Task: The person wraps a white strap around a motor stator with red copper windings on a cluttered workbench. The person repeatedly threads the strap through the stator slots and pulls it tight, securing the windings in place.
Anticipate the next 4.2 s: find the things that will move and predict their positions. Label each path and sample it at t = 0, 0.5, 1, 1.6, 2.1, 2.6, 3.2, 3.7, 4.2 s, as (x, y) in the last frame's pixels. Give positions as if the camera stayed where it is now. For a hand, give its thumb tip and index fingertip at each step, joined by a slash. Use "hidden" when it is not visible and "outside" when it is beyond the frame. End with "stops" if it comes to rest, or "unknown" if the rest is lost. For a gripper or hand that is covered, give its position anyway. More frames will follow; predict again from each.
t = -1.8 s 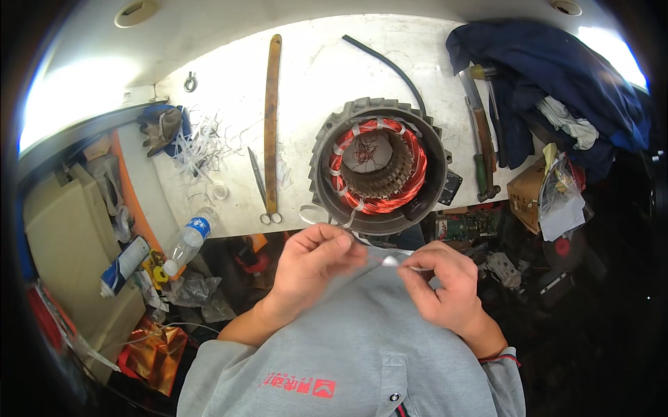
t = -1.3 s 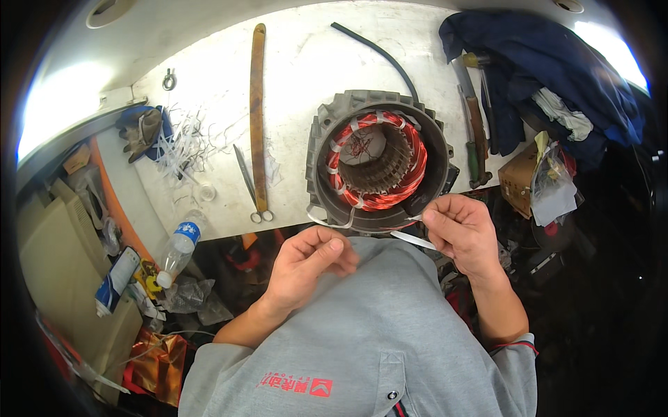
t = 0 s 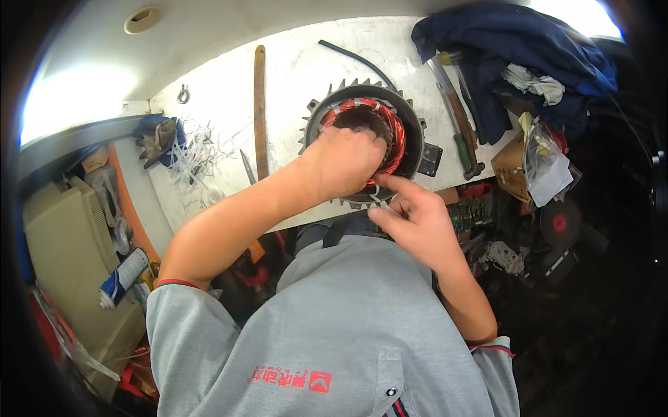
white binding strap: (376, 196) (411, 234) (378, 196) (365, 184) (504, 215) (495, 230) (480, 209) (484, 202) (473, 189)
left hand: (362, 160)/(362, 152) (284, 79)/(277, 71) (403, 155)/(399, 144) (412, 161)/(412, 136) (358, 153)/(360, 150) (376, 173)/(366, 162) (355, 158)/(351, 154) (368, 152)/(353, 147) (351, 140)/(346, 139)
right hand: (380, 211)/(377, 191) (553, 257)/(533, 205) (334, 273)/(360, 200) (449, 140)/(426, 149) (630, 303)/(624, 309) (605, 274)/(601, 272) (591, 244)/(583, 243) (596, 226)/(586, 225) (578, 204)/(566, 201)

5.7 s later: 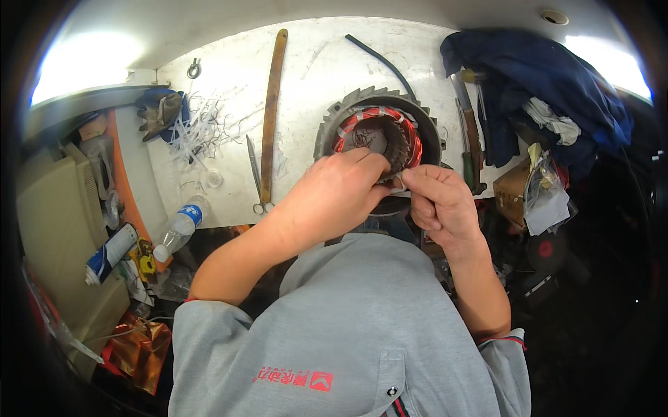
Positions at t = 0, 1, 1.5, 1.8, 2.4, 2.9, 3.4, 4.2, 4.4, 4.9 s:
white binding strap: (400, 183) (392, 183) (391, 182) (389, 183) (404, 191) (401, 192) (387, 199) (400, 191) (400, 194) (479, 192)
left hand: (377, 184)/(378, 168) (377, 169)/(370, 166) (368, 168)/(359, 170) (363, 168)/(355, 167) (360, 177)/(357, 175) (368, 218)/(380, 213) (358, 194)/(363, 184) (357, 192)/(362, 190) (360, 192)/(365, 190) (356, 194)/(360, 192)
right hand: (407, 172)/(404, 187) (403, 161)/(403, 179) (401, 160)/(404, 179) (400, 162)/(400, 180) (395, 202)/(386, 212) (387, 218)/(383, 241) (383, 211)/(384, 229) (427, 201)/(426, 195) (428, 204)/(427, 198) (552, 180)/(549, 203)

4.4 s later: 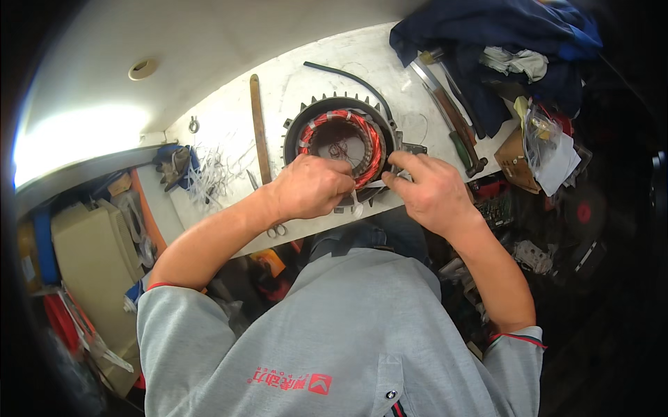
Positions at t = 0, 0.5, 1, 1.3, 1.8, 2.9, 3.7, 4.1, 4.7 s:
white binding strap: (374, 186) (444, 158) (394, 184) (390, 188) (408, 175) (452, 193) (424, 177) (424, 212) (436, 234)
left hand: (339, 193)/(344, 191) (335, 196)/(339, 194) (339, 197)/(344, 194) (336, 200)/(338, 198) (344, 194)/(347, 192) (392, 259)/(390, 247) (413, 221)/(415, 196) (408, 224)/(424, 217) (389, 237)/(389, 229)
right hand: (400, 186)/(397, 181) (521, 117)/(528, 142) (427, 185)/(427, 178) (427, 189)/(443, 185) (433, 178)/(431, 163) (544, 50)/(513, 35) (439, 200)/(428, 194) (439, 259)/(441, 248) (433, 248)/(412, 206)

